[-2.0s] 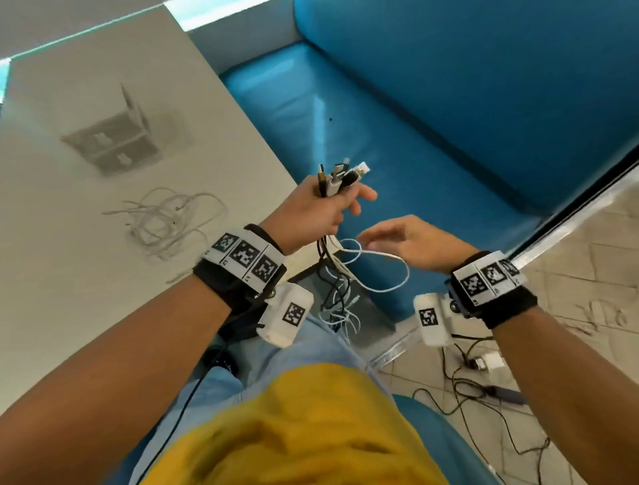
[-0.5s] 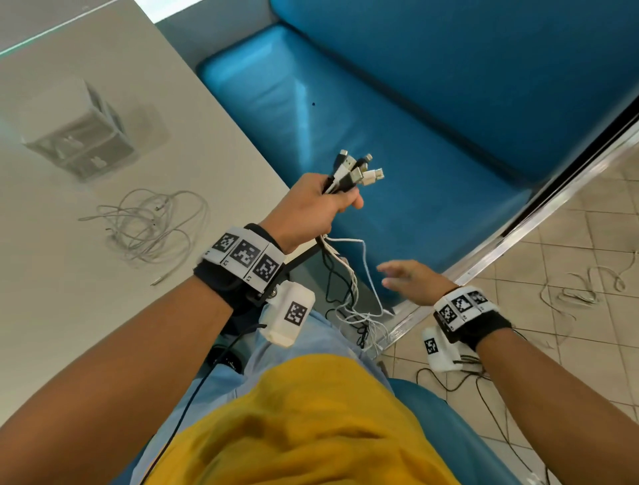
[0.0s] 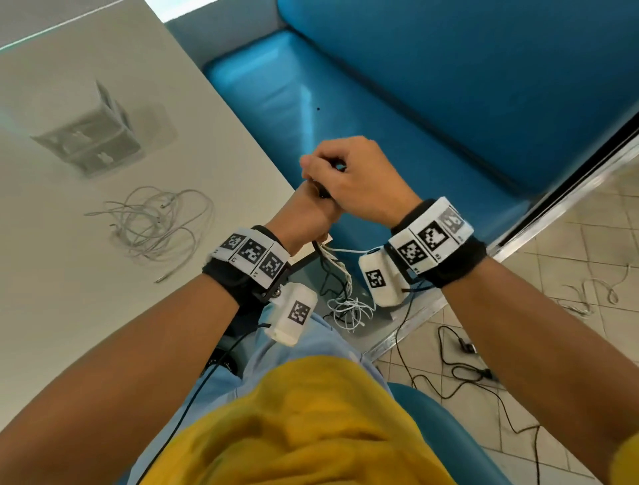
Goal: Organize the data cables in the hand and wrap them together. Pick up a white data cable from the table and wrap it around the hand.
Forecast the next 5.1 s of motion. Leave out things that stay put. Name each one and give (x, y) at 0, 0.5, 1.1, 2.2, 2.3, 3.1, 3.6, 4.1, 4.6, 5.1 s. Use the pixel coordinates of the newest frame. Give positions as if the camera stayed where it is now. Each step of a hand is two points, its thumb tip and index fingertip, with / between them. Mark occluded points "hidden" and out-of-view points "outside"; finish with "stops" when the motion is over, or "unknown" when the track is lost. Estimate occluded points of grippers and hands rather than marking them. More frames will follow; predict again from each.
bundle of black and white cables: (329, 255) (307, 246) (218, 215) (99, 313) (98, 313) (97, 290) (29, 296) (97, 269) (131, 275) (72, 294)
white data cable: (150, 220) (150, 220) (150, 220) (150, 220) (150, 220) (126, 239) (144, 203) (127, 187) (120, 162) (98, 206)
left hand: (349, 204)/(345, 203) (324, 186)/(320, 191) (151, 143)/(151, 190) (50, 241)/(40, 269) (53, 243)/(42, 269) (20, 234)/(47, 248) outside (69, 202)/(68, 189) (105, 202)/(113, 204) (11, 216)/(18, 214)
right hand: (303, 157)/(308, 179) (299, 106)/(288, 149) (222, 175)/(228, 229) (172, 249)/(173, 257) (148, 232)/(147, 238) (81, 267)/(101, 264) (161, 215)/(173, 212) (70, 185)/(53, 186) (14, 112)/outside (155, 195)/(157, 190)

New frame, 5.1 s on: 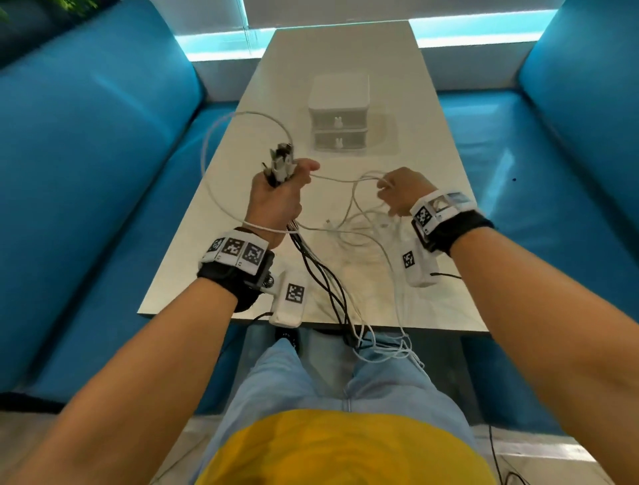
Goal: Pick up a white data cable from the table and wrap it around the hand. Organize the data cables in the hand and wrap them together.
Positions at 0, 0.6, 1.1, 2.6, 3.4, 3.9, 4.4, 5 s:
bundle of black and white cables: (303, 245) (292, 244) (319, 243) (308, 257) (308, 260) (314, 254) (406, 243) (543, 318)
white data cable: (319, 178) (311, 171) (341, 182) (362, 204) (356, 220) (377, 218) (515, 303) (563, 381)
left hand: (306, 169)/(315, 171) (293, 162)/(300, 161) (344, 172)/(339, 166) (339, 188)/(329, 197) (341, 191)/(332, 203) (347, 193)/(351, 191) (458, 151)/(455, 193) (634, 245)/(601, 286)
right hand: (378, 197)/(377, 192) (342, 175)/(333, 170) (348, 141)/(344, 143) (355, 160)/(354, 169) (356, 171)/(352, 178) (376, 128)/(375, 153) (568, 260)/(564, 274) (567, 375)/(545, 359)

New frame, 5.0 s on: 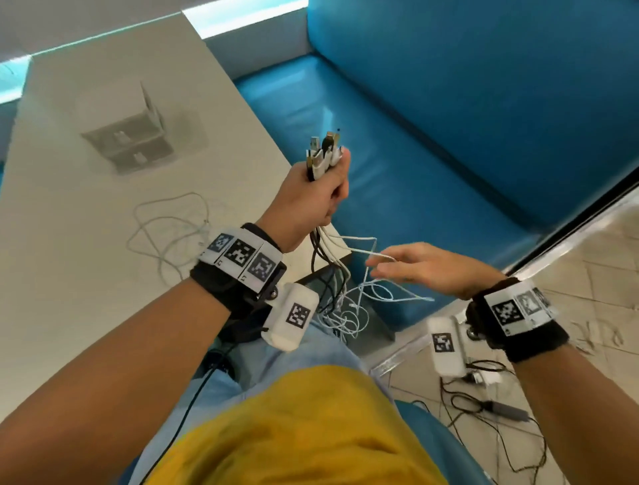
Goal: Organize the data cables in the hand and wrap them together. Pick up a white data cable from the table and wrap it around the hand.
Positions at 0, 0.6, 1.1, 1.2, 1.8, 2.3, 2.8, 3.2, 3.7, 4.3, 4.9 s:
bundle of black and white cables: (319, 238) (327, 237) (324, 243) (323, 250) (311, 254) (265, 216) (149, 236) (128, 266) (123, 285) (134, 285) (160, 269)
white data cable: (172, 232) (172, 232) (172, 232) (172, 232) (172, 232) (172, 232) (172, 232) (172, 232) (172, 232) (169, 235) (152, 222)
left hand: (345, 153)/(338, 194) (352, 146)/(345, 188) (352, 162)/(334, 201) (353, 169)/(333, 201) (309, 185)/(311, 193) (229, 127)/(240, 150) (68, 150)/(93, 177) (48, 188)/(69, 215) (81, 203)/(88, 230) (103, 204)/(105, 229) (174, 213)/(167, 188)
right hand: (375, 269)/(363, 265) (395, 296)/(403, 299) (386, 248)/(381, 247) (378, 195)/(371, 202) (262, 156)/(292, 192) (233, 137)/(221, 197) (166, 202)/(171, 249) (163, 299)/(186, 290) (210, 241)/(202, 240) (210, 238)/(217, 233) (187, 200)/(162, 200)

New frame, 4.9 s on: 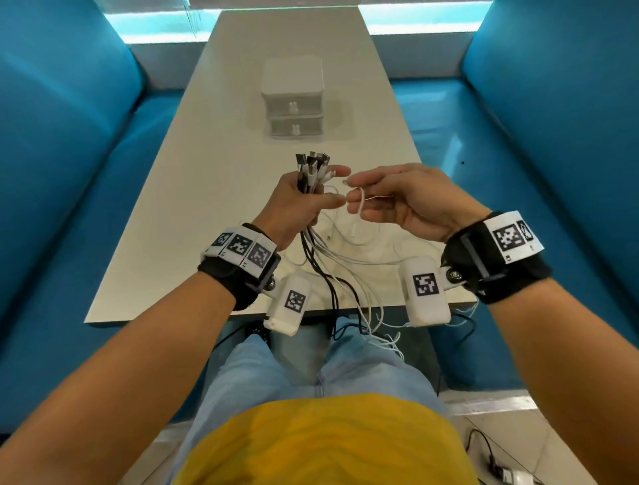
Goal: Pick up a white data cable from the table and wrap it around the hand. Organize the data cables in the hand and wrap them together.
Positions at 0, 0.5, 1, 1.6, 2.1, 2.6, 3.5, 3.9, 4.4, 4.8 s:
bundle of black and white cables: (312, 243) (325, 246) (333, 243) (330, 241) (439, 267) (500, 310) (501, 330) (494, 328) (504, 279) (485, 291)
white data cable: (357, 208) (350, 223) (353, 239) (406, 215) (515, 187) (602, 259) (558, 297) (546, 379) hidden hidden
left hand: (344, 199)/(351, 175) (359, 188)/(362, 179) (369, 188)/(362, 201) (365, 180)/(374, 177) (498, 232)/(479, 232) (559, 265)/(560, 281) (572, 301)/(566, 310) (565, 299)/(555, 317) (546, 219)/(543, 248) (533, 237)/(522, 255)
right hand: (369, 193)/(351, 186) (355, 194)/(355, 200) (346, 208)/(342, 214) (439, 184)/(434, 206) (558, 130)/(505, 171) (521, 306)/(525, 286) (504, 430)/(501, 433) (583, 353)/(568, 343) (474, 288)/(495, 317) (540, 229)/(535, 221)

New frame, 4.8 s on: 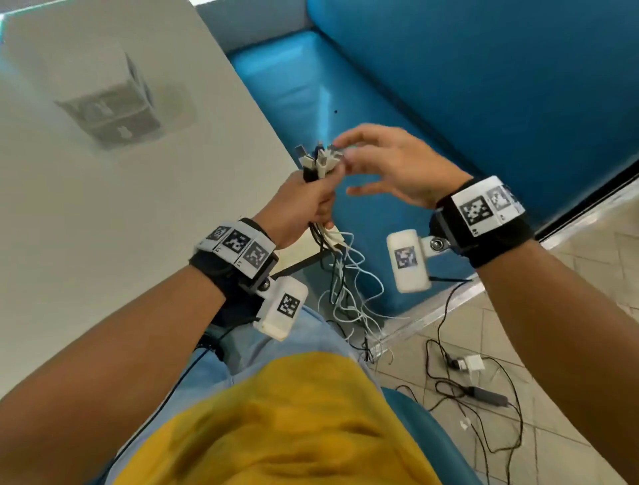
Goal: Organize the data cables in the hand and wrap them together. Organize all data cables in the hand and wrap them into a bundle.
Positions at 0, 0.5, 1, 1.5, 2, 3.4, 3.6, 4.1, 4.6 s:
bundle of black and white cables: (321, 232) (315, 233) (255, 175) (277, 203) (275, 161) (295, 297) (294, 298) (295, 295) (229, 170)
left hand: (343, 166)/(335, 187) (320, 174)/(325, 169) (241, 103)/(257, 124) (243, 173)/(232, 118) (282, 176)/(271, 197) (218, 149)/(244, 141) (225, 152)/(250, 144) (225, 149)/(251, 141) (231, 168)/(233, 179)
right hand: (340, 157)/(334, 152) (258, 121)/(279, 160) (255, 176)/(269, 202) (271, 210)/(295, 223) (250, 162)/(304, 170) (186, 133)/(182, 148) (190, 134)/(191, 147) (183, 134)/(198, 151) (219, 107)/(198, 131)

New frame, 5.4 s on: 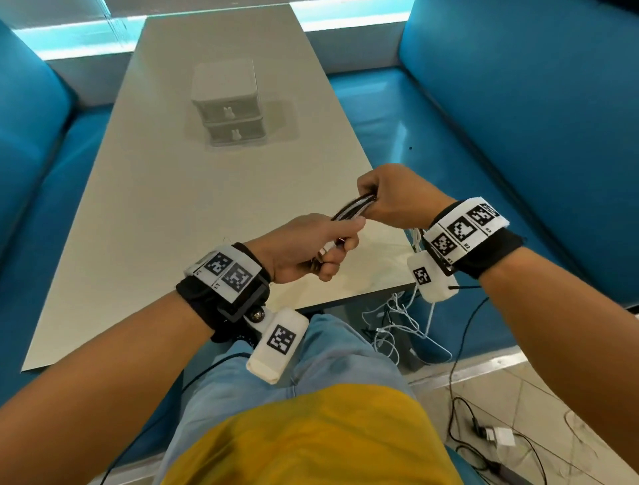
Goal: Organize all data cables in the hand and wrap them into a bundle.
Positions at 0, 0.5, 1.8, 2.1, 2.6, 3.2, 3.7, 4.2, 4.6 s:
bundle of black and white cables: (354, 208) (439, 216) (457, 261) (471, 279) (444, 220) (356, 141) (335, 153) (336, 164) (360, 174)
left hand: (368, 220)/(350, 244) (449, 226)/(481, 207) (476, 256)/(522, 253) (459, 280)/(485, 281) (454, 216)/(471, 222) (325, 161)/(346, 157) (361, 154)/(360, 183) (361, 169)/(367, 185) (385, 190)/(368, 199)
right hand: (353, 210)/(380, 205) (421, 277)/(438, 295) (439, 385)/(442, 366) (468, 305)/(503, 245) (424, 226)/(420, 240) (390, 167)/(398, 199) (353, 170)/(351, 199) (364, 204)/(356, 216) (320, 105)/(321, 122)

